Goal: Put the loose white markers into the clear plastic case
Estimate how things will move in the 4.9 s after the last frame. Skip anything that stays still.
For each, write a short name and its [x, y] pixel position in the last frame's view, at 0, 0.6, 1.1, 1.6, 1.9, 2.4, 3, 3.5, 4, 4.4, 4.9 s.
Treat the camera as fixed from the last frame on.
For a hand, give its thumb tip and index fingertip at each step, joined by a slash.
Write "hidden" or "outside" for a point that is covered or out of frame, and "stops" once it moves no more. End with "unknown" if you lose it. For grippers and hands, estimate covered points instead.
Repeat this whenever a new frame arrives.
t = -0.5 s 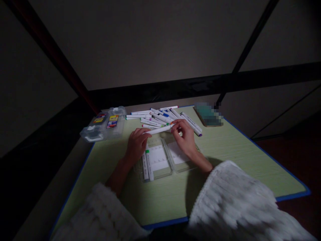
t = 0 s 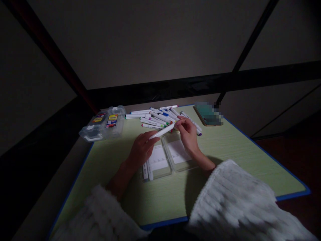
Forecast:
white marker with light pink tip: [162, 132] [167, 137] [170, 140] [167, 145] [167, 146] [165, 149] [156, 142] [149, 143] [150, 149] [151, 151] [152, 153]
left hand: [154, 142]/[160, 140] [164, 149]/[169, 141] [166, 151]/[173, 142] [155, 137]/[153, 129] [155, 137]/[152, 129] [157, 135]/[151, 131] [152, 133]/[146, 130] [141, 128]/[134, 129] [141, 127]/[137, 129] [145, 131]/[143, 131] [149, 134]/[148, 134]
right hand: [178, 124]/[177, 125] [170, 129]/[174, 123] [163, 136]/[163, 126] [157, 142]/[158, 138] [156, 144]/[157, 138] [156, 149]/[155, 141] [155, 149]/[154, 141] [153, 158]/[146, 147] [154, 173]/[143, 152] [153, 174]/[147, 158] [152, 178]/[151, 165]

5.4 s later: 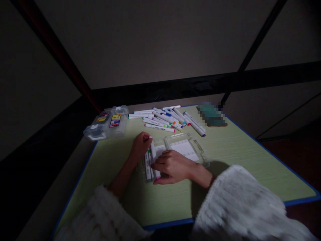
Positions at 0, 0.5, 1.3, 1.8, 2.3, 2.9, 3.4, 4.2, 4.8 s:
white marker with light pink tip: [154, 157] [155, 157] [154, 157] [154, 155] [151, 149] [150, 144] [151, 135] [192, 113] [195, 121]
left hand: [152, 138]/[150, 138] [153, 139]/[150, 138] [153, 139]/[151, 138] [152, 138]/[149, 137] [145, 132]/[142, 131] [141, 129]/[137, 128] [138, 129]/[132, 129] [142, 134]/[141, 134] [144, 135]/[142, 135]
right hand: [154, 184]/[157, 171] [154, 183]/[158, 172] [154, 183]/[157, 172] [154, 181]/[156, 170] [156, 171]/[151, 159] [159, 163]/[153, 153] [168, 144]/[165, 141] [201, 124]/[202, 124] [204, 128]/[206, 129]

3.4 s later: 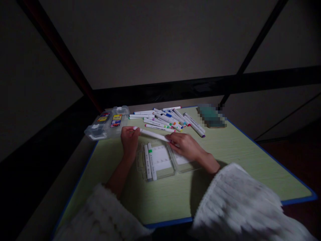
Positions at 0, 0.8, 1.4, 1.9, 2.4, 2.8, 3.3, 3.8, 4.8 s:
white marker with light pink tip: [153, 135] [192, 114] [196, 121] stops
left hand: [139, 129]/[134, 129] [144, 133]/[143, 134] [145, 134]/[143, 135] [146, 136]/[145, 136] [147, 136]/[146, 136] [147, 136]/[146, 137] [148, 136]/[147, 136] stops
right hand: [169, 143]/[166, 140] [201, 125]/[202, 125] [204, 129]/[206, 130] [205, 129]/[204, 131] [204, 130]/[203, 131] [204, 128]/[203, 127] [179, 132]/[177, 130] [169, 144]/[167, 136] [169, 143]/[168, 136]

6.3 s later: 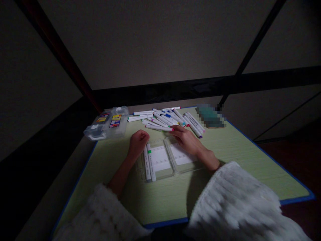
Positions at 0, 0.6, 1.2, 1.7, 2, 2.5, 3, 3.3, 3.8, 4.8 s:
white marker with magenta tip: [160, 128] [161, 128] [160, 128] [156, 130] [154, 130] [153, 131] [152, 131] [152, 134] [153, 139] [154, 151]
left hand: [149, 136]/[148, 138] [149, 136]/[148, 137] [149, 136]/[147, 136] [145, 134]/[140, 126] [146, 134]/[139, 125] [146, 132]/[139, 124] [144, 130]/[140, 126] [143, 130]/[141, 126] [143, 132]/[143, 129] [150, 135]/[149, 133]
right hand: [175, 136]/[167, 134] [175, 135]/[166, 133] [173, 135]/[167, 132] [171, 139]/[164, 134] [169, 140]/[163, 136] [169, 141]/[162, 138] [168, 142]/[162, 138] [167, 144]/[163, 141] [164, 150]/[163, 147] [157, 171]/[156, 162]

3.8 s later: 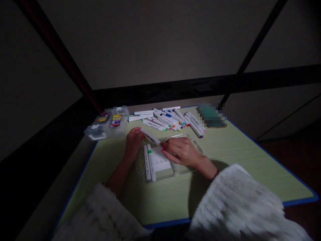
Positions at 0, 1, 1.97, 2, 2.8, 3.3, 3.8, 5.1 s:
white marker with magenta tip: [152, 139] [154, 152] [155, 156] stops
left hand: [143, 132]/[143, 129] [150, 136]/[149, 134] [154, 138]/[152, 137] stops
right hand: [163, 152]/[162, 148] [157, 173]/[156, 163] [155, 180]/[158, 171] [155, 180]/[158, 171] [155, 181]/[159, 172] stops

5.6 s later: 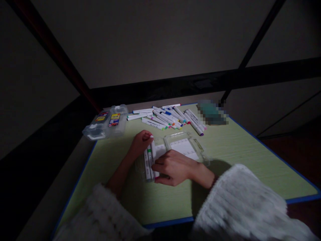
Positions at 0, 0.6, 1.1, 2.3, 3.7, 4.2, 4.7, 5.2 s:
right hand: [155, 181]/[158, 173] [155, 181]/[159, 173] [156, 182]/[159, 175] [155, 182]/[158, 173] [156, 172]/[158, 168] stops

